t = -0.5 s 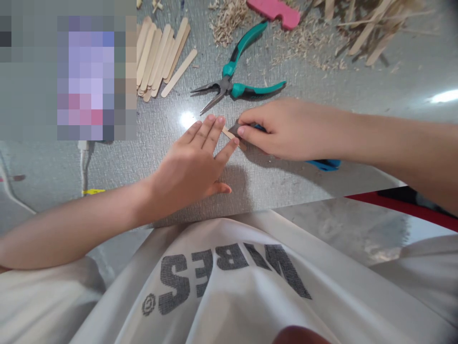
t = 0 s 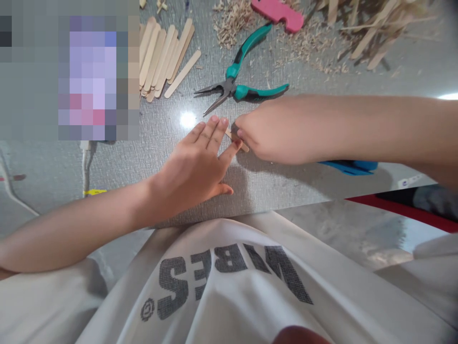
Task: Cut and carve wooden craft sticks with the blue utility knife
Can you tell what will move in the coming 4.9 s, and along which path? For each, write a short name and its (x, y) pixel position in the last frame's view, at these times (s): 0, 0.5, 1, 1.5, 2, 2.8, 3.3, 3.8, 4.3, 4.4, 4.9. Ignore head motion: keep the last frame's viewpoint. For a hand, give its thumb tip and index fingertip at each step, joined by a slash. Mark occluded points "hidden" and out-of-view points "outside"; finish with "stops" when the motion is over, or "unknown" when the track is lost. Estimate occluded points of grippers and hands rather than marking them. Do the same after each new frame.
blue utility knife: (322, 161) (306, 155) (299, 159) (295, 166) (292, 162) (285, 167) (291, 165) (289, 166) (289, 166) (288, 167) (276, 151)
right hand: (251, 146)/(264, 149) (228, 137)/(251, 148) (225, 132)/(250, 148) (228, 137)/(261, 160) (221, 134)/(252, 151) (215, 133)/(251, 158) (219, 134)/(254, 156) (221, 135)/(249, 155) (221, 134)/(252, 156) (222, 134)/(250, 155) (241, 143)/(245, 122)

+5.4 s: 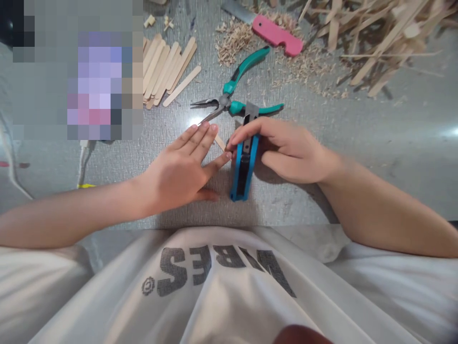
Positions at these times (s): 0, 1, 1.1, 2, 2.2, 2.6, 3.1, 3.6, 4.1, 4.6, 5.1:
blue utility knife: (245, 158) (314, 165) (301, 167) (297, 170) (292, 176) (294, 177) (278, 186) (264, 195) (263, 196) (258, 197) (296, 177)
left hand: (213, 195)/(226, 153) (215, 197)/(241, 150) (217, 197)/(244, 148) (216, 195)/(240, 151) (217, 194)/(239, 152) (218, 193)/(236, 156) (217, 194)/(233, 158) (214, 195)/(231, 158) (213, 192)/(229, 159) (216, 191)/(225, 158) (216, 196)/(240, 152)
right hand: (252, 157)/(233, 150) (244, 146)/(242, 143) (238, 150)/(243, 141) (235, 153)/(239, 145) (232, 156)/(232, 148) (233, 154)/(236, 146) (231, 158)/(232, 160) (234, 162)/(227, 170) (231, 162)/(234, 174) (230, 165)/(227, 174) (237, 154)/(240, 150)

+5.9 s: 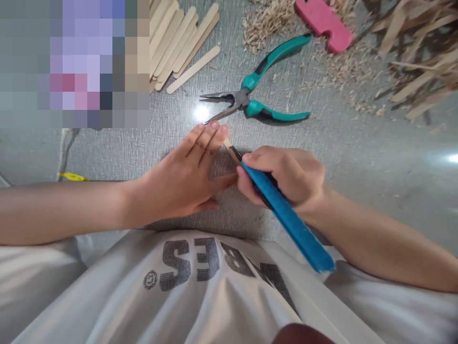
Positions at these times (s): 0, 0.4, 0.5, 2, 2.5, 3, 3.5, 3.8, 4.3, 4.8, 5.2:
blue utility knife: (282, 208) (271, 215) (273, 215) (307, 205) (313, 202) (279, 218) (267, 213) (278, 211) (274, 211) (275, 211) (279, 209)
left hand: (213, 197)/(237, 161) (211, 198)/(233, 164) (210, 197)/(233, 163) (213, 195)/(246, 157) (213, 199)/(244, 160) (212, 200)/(240, 160) (211, 197)/(232, 165) (211, 200)/(239, 162) (212, 201)/(237, 163) stops
right hand: (236, 167)/(241, 174) (238, 169)/(231, 178) (239, 170)/(231, 179) (241, 166)/(245, 164) (245, 166)/(250, 158) (241, 172)/(239, 184) (238, 171)/(253, 188) (248, 173)/(241, 182) (239, 168)/(247, 182) (238, 169)/(249, 186) (241, 169)/(239, 181)

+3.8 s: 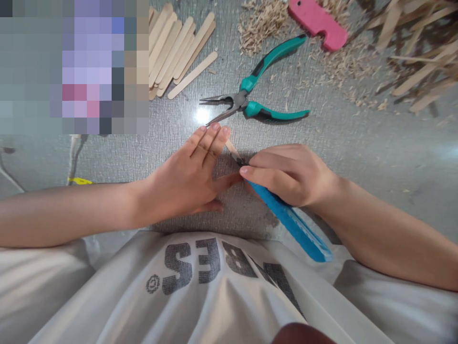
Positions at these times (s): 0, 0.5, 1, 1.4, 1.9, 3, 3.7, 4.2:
blue utility knife: (282, 210) (277, 210) (279, 210) (283, 208) (281, 208) (281, 205) (334, 181) (334, 177)
left hand: (214, 201)/(241, 162) (216, 202)/(239, 164) (215, 200)/(237, 165) (214, 201)/(238, 164) (216, 200)/(237, 164) (215, 206)/(247, 158) (216, 208)/(247, 169) (211, 208)/(234, 170)
right hand: (250, 173)/(244, 182) (241, 168)/(250, 182) (240, 170)/(252, 186) (243, 169)/(242, 181) (245, 170)/(242, 179) (247, 170)/(254, 181) (255, 166)/(258, 152) (255, 167)/(256, 154)

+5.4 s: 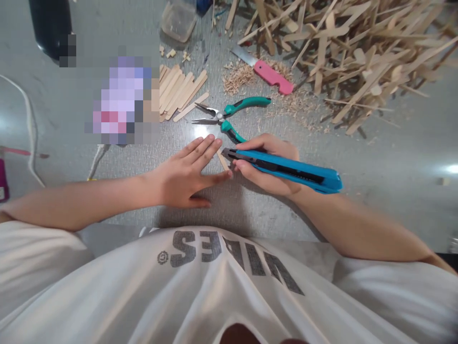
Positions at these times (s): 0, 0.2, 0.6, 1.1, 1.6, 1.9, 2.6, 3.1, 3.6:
blue utility knife: (282, 168) (283, 168) (286, 170) (288, 171) (291, 170) (287, 178) (289, 180) (285, 180) (291, 178)
left hand: (205, 199)/(231, 174) (205, 201)/(232, 174) (208, 204)/(235, 173) (208, 204)/(234, 173) (207, 204)/(236, 172) (208, 203)/(240, 165) (209, 203)/(237, 167) (220, 203)/(219, 186) (209, 199)/(235, 168)
right hand: (233, 163)/(234, 155) (234, 163)/(234, 156) (237, 164)/(238, 158) (236, 164)/(238, 159) (233, 164)/(239, 155) (233, 168)/(239, 160) (232, 169)/(240, 162) stops

